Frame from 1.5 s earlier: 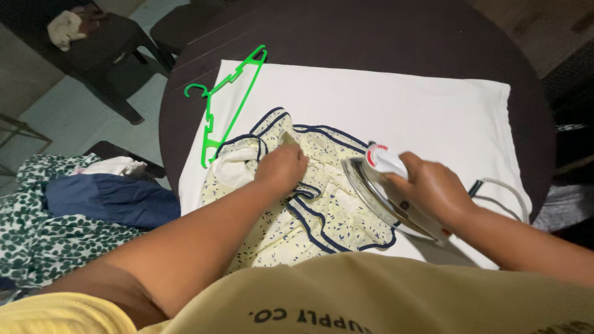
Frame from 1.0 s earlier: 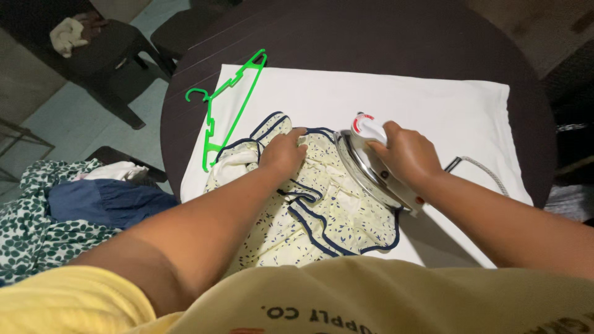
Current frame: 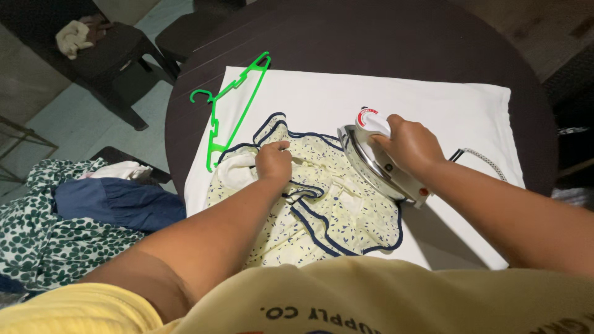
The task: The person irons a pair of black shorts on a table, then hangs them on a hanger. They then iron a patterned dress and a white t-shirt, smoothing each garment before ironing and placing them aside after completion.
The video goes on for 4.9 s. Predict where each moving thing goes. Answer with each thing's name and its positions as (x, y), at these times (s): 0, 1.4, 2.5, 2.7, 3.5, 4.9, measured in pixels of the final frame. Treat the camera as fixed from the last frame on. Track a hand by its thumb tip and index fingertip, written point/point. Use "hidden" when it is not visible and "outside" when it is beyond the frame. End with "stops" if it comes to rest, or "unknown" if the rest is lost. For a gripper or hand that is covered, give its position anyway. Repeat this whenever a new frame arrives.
white clothes iron: (379, 161) (399, 177) (406, 190) (400, 202) (421, 196) (445, 199)
cream patterned dress with navy trim: (302, 197) (299, 186) (297, 191) (296, 191) (296, 190) (287, 186)
left hand: (285, 154)/(287, 146) (353, 274)/(368, 265) (335, 282)/(335, 275) (335, 290)/(335, 279) (360, 251)/(360, 248) (367, 185)/(373, 181)
right hand: (372, 140)/(390, 140) (393, 142)/(410, 148) (401, 155)/(420, 161) (393, 164)/(413, 172) (418, 163)/(436, 167) (446, 185)/(453, 171)

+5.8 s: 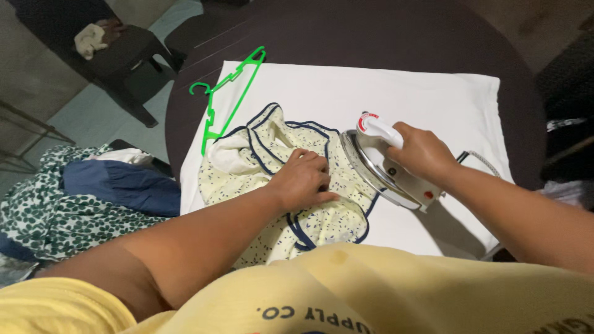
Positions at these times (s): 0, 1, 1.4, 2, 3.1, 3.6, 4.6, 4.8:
white clothes iron: (383, 165) (382, 172) (360, 150) (360, 154) (316, 140) (348, 154) (388, 173) (386, 170)
left hand: (332, 199)/(321, 191) (307, 154)/(309, 152) (310, 166)/(299, 169) (268, 143)/(272, 141) (259, 154)/(262, 155) (257, 150)/(263, 151) (329, 187)/(327, 171) (345, 227)/(357, 203)
right hand: (389, 155)/(392, 143) (388, 165)/(386, 156) (366, 146)/(363, 133) (368, 147)/(362, 139) (318, 133)/(316, 126) (351, 145)/(348, 136) (395, 167)/(396, 153) (397, 161)/(396, 147)

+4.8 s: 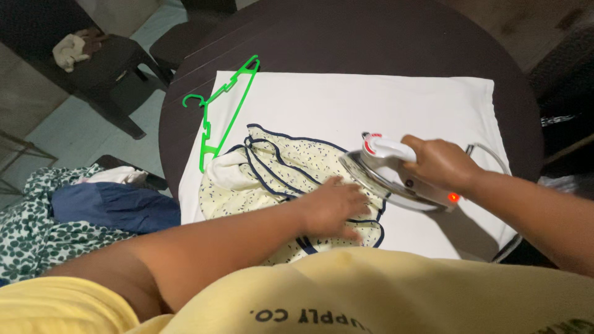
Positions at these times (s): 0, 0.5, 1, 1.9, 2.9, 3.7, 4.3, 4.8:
white clothes iron: (394, 176) (387, 168) (404, 181) (390, 183) (394, 186) (371, 218) (366, 225) (375, 213)
cream patterned dress with navy trim: (283, 190) (284, 198) (286, 205) (288, 215) (283, 217) (279, 214) (272, 211) (272, 211)
left hand: (357, 237)/(367, 211) (328, 236)/(332, 236) (306, 237)/(313, 232) (279, 184)/(280, 187) (287, 275)/(274, 262) (267, 190)/(277, 203) (291, 221)/(293, 195) (286, 222)/(274, 200)
right hand: (405, 167)/(403, 152) (394, 160)/(391, 149) (411, 170)/(404, 168) (394, 170)/(387, 167) (400, 174)/(391, 170) (369, 213)/(365, 203) (362, 221)/(359, 211) (378, 206)/(368, 196)

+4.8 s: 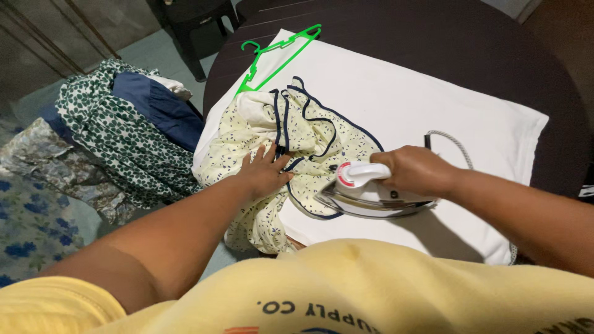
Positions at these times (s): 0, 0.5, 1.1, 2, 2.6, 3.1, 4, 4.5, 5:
white clothes iron: (373, 191) (364, 197) (360, 189) (384, 200) (400, 181) (391, 173) (442, 95) (460, 112) (446, 128)
left hand: (291, 176)/(289, 155) (296, 178)/(292, 152) (295, 169)/(289, 156) (299, 175)/(285, 147) (301, 178)/(288, 148) (301, 181)/(287, 146) (300, 197)/(287, 151) (294, 187)/(290, 162) (282, 142)/(292, 127)
right hand: (378, 185)/(373, 174) (372, 191)/(364, 183) (364, 179)/(360, 173) (390, 193)/(382, 181) (395, 165)/(405, 161) (393, 161)/(396, 149) (452, 111)/(459, 93) (461, 135)/(465, 129) (351, 161)/(345, 158)

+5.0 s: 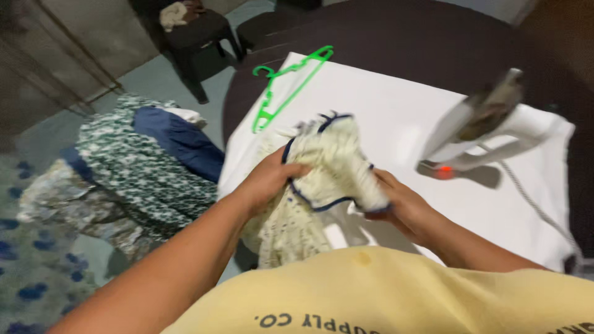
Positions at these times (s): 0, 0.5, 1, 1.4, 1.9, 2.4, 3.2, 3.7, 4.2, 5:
cream patterned dress with navy trim: (311, 186) (229, 108) (241, 121) (242, 107) (237, 102) (153, 119) (130, 168) (77, 151) (45, 119) (45, 119)
white t-shirt with pink cartoon print: (186, 116) (186, 116) (186, 116) (186, 116) (186, 116) (186, 116) (186, 116) (186, 116) (186, 116) (210, 122)
navy blue garment: (178, 141) (178, 141) (178, 141) (178, 141) (178, 141) (178, 141) (178, 141) (198, 138) (146, 135) (107, 115)
left hand: (307, 169)/(314, 153) (235, 46)/(257, 49) (262, 104)/(256, 82) (253, 145)/(254, 126) (236, 128)/(236, 120) (186, 80)/(219, 91) (120, 120)/(83, 114) (159, 128)/(160, 109) (184, 125)/(177, 99) (179, 126)/(179, 120)
right hand: (374, 183)/(366, 180) (247, 184)/(234, 189) (289, 149)/(294, 158) (252, 157)/(287, 131) (263, 140)/(271, 140) (188, 167)/(184, 170) (201, 175)/(212, 178) (203, 125)/(213, 127) (173, 162)/(175, 149) (219, 113)/(217, 131)

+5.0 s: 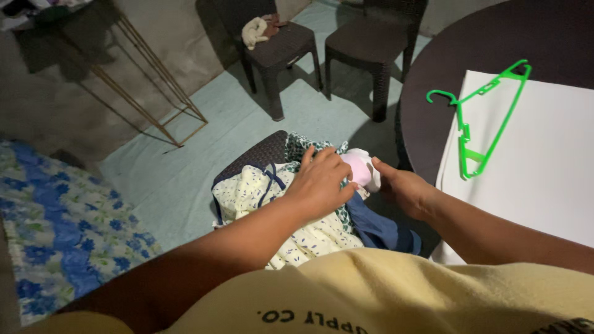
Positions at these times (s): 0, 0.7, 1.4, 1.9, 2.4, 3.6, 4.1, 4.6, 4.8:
white t-shirt with pink cartoon print: (360, 170) (353, 181) (356, 170) (362, 166) (347, 170) (393, 141) (391, 146) (413, 122) (427, 116)
left hand: (353, 189)/(346, 179) (342, 198)/(334, 187) (337, 195)/(324, 191) (334, 192)/(320, 190) (335, 191)/(322, 188) (338, 187)/(323, 187) (348, 200)/(333, 198) (347, 197)/(329, 197) (347, 198)/(327, 198)
right hand: (376, 160)/(364, 178) (350, 182)/(356, 176) (358, 150)/(359, 150) (367, 137)/(365, 138) (340, 162)/(338, 163) (444, 89)/(433, 94) (427, 95)/(433, 99) (466, 34)/(454, 39) (485, 21)/(462, 31)

